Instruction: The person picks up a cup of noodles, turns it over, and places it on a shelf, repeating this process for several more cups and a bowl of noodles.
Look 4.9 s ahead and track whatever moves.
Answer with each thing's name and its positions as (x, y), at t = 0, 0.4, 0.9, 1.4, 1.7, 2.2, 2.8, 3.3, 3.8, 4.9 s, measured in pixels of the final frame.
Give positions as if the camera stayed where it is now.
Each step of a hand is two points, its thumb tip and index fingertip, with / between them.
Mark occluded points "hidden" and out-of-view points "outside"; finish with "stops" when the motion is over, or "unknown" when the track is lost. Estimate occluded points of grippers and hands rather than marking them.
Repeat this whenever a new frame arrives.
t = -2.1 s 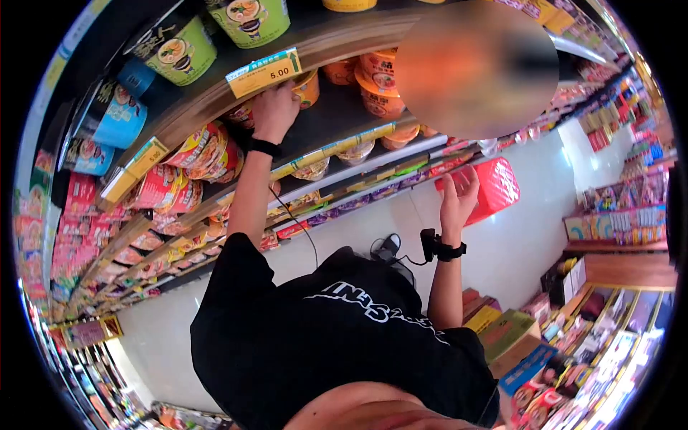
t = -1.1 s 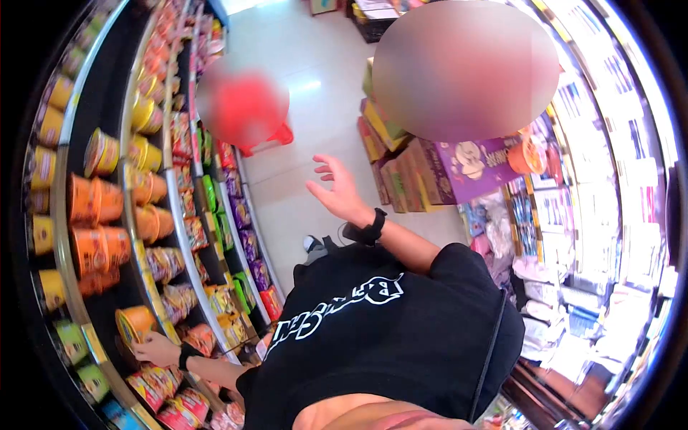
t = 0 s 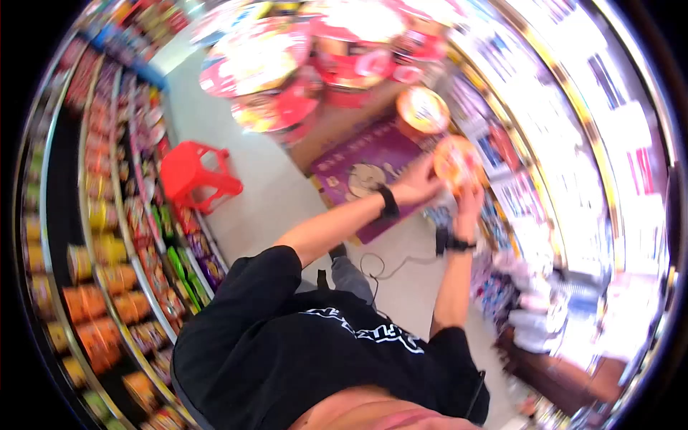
orange noodle cup with orange lid: (458, 163) (343, 220) (145, 338) (112, 385) (119, 387) (119, 383) stops
left hand: (450, 178)/(449, 157) (308, 247)/(304, 239) (154, 357)/(152, 359) (120, 387)/(119, 401) (117, 385)/(115, 395) (125, 385)/(125, 390) (137, 382)/(128, 388) (134, 383)/(127, 386) (132, 382)/(132, 388) (410, 141)/(406, 111)
right hand: (464, 176)/(467, 171) (357, 226)/(366, 220) (150, 337)/(139, 321) (116, 384)/(101, 377) (112, 383)/(105, 380) (117, 384)/(114, 383) (122, 380)/(118, 376) (133, 387)/(126, 378) (145, 358)/(135, 342) (440, 119)/(451, 118)

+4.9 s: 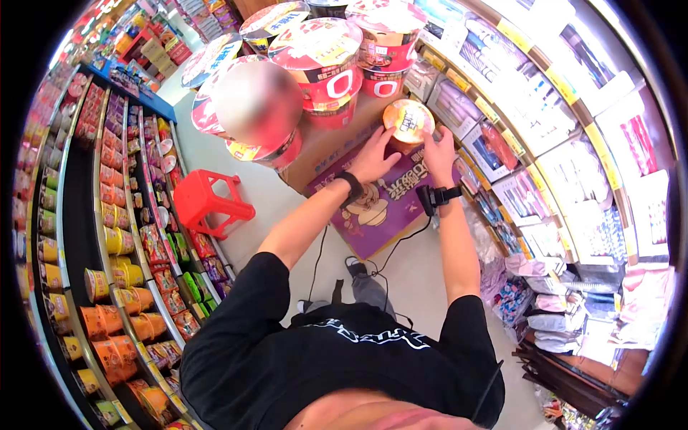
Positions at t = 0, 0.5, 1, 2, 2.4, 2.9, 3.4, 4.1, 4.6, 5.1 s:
orange noodle cup with yellow lid: (409, 124) (393, 170) (254, 270) (137, 416) (141, 411) stops
stack of two orange noodle cups: (118, 358) (118, 358) (118, 358) (118, 358) (118, 358) (119, 347) (126, 358) hidden hidden (127, 373)
stack of two orange noodle cups: (102, 320) (102, 320) (102, 320) (102, 320) (102, 320) (102, 320) (102, 320) (100, 326) (105, 315) (113, 338)
left hand: (397, 154)/(391, 125) (381, 202)/(372, 171) (265, 299)/(238, 286) (140, 411)/(142, 427) (141, 405)/(144, 424) (140, 397)/(145, 418) unknown
right hand: (426, 129)/(437, 126) (407, 176)/(411, 167) (270, 256)/(275, 247) (136, 407)/(124, 400) (139, 401)/(126, 394) (108, 335)/(113, 336) (117, 346)/(120, 348) (106, 331)/(109, 326) (97, 304)/(100, 306) (104, 325)/(108, 327)

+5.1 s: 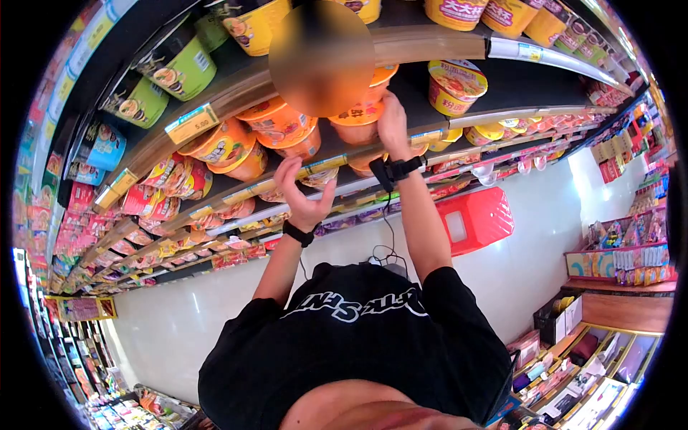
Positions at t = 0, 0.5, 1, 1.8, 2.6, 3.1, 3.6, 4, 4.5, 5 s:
yellow noodle bowl: (456, 86) (455, 89) (426, 102) (422, 93) stops
left hand: (331, 177)/(298, 159) (373, 173)/(353, 148) (375, 167)/(362, 143) (427, 291)/(432, 285) (414, 389)/(413, 384) (405, 328)/(403, 317) (471, 259)/(473, 246) (473, 399)/(485, 394) outside outside
right hand: (388, 92)/(379, 91) (482, 82)/(492, 91) (446, 85)/(450, 85) (426, 284)/(431, 276) (411, 380)/(418, 377) (403, 340)/(416, 331) (454, 383)/(457, 383) outside outside outside

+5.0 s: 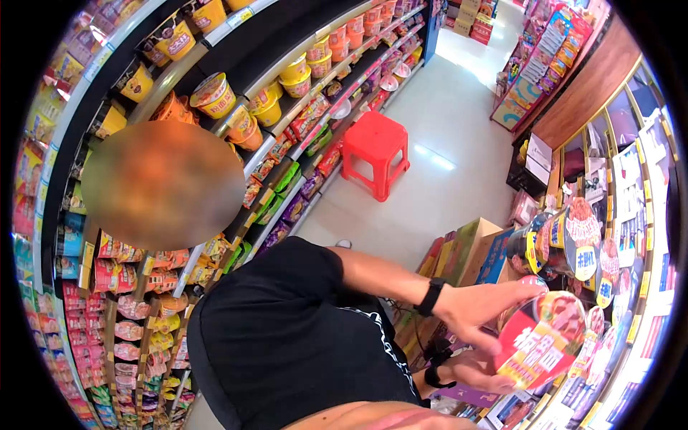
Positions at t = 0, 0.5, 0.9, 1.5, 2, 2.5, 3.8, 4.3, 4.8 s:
red noodle cup: (537, 340) (422, 152) (315, 70) (246, 55) (244, 59) (237, 65) stops
red noodle cup: hidden hidden hidden hidden hidden (488, 220) (501, 301) (367, 102) (246, 43)
left hand: (492, 353)/(539, 283) (375, 176)/(387, 128) (297, 83)/(295, 73) (248, 56)/(241, 60) (259, 68)/(242, 69) (312, 89)/(321, 83) (476, 319)/(519, 272) (374, 151)/(354, 106) (272, 66)/(241, 63)
right hand: (498, 344)/(509, 373) (411, 184)/(452, 184) (329, 79)/(340, 73) (255, 45)/(259, 39) (250, 57)/(255, 51) (305, 84)/(311, 86) (491, 323)/(506, 333) (412, 145)/(422, 139) (271, 53)/(283, 39)

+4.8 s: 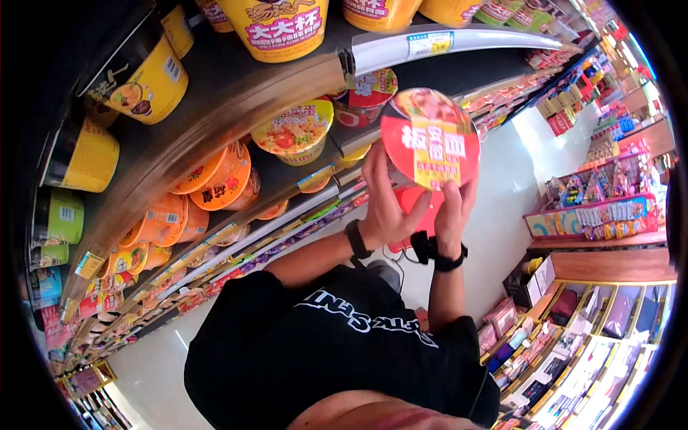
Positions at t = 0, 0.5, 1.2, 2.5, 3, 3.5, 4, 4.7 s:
red noodle cup: (430, 140) (417, 75) (374, 80) hidden (342, 65) stops
left hand: (430, 194)/(385, 142) (420, 108)/(361, 75) (385, 99)/(345, 71) (431, 211)/(438, 190) (446, 352)/(463, 348) outside outside outside
right hand: (446, 178)/(465, 146) (413, 102)/(427, 59) (360, 77)/(361, 59) (425, 199)/(438, 188) (451, 350)/(454, 344) outside outside outside

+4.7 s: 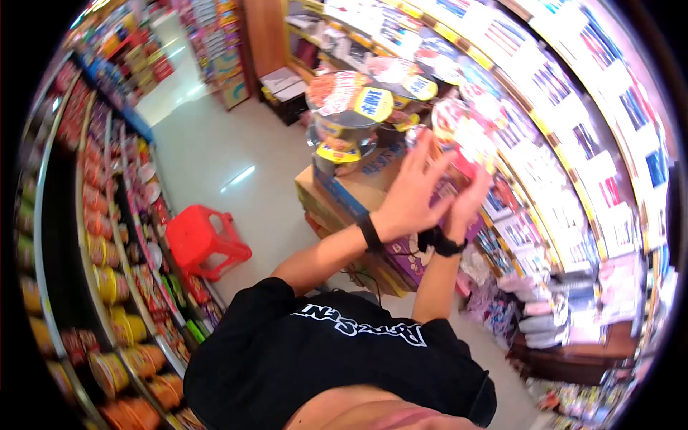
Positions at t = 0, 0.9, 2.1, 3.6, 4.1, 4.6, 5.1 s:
red noodle cup: (462, 138) (172, 239) (79, 309) stops
black noodle bowl: (349, 104) (349, 104) (349, 104) (349, 104) (347, 104) (255, 83) (176, 76)
left hand: (447, 195)/(451, 149) (180, 289)/(144, 281) (84, 310)/(82, 327) (322, 224)/(321, 199) (317, 107)/(316, 89) (210, 101)/(227, 71) (160, 94)/(157, 88)
right hand: (482, 166)/(475, 153) (178, 221)/(169, 216) (71, 295)/(72, 296) (309, 212)/(322, 195) (355, 136)/(380, 122) (250, 130)/(276, 106) (173, 88)/(198, 69)

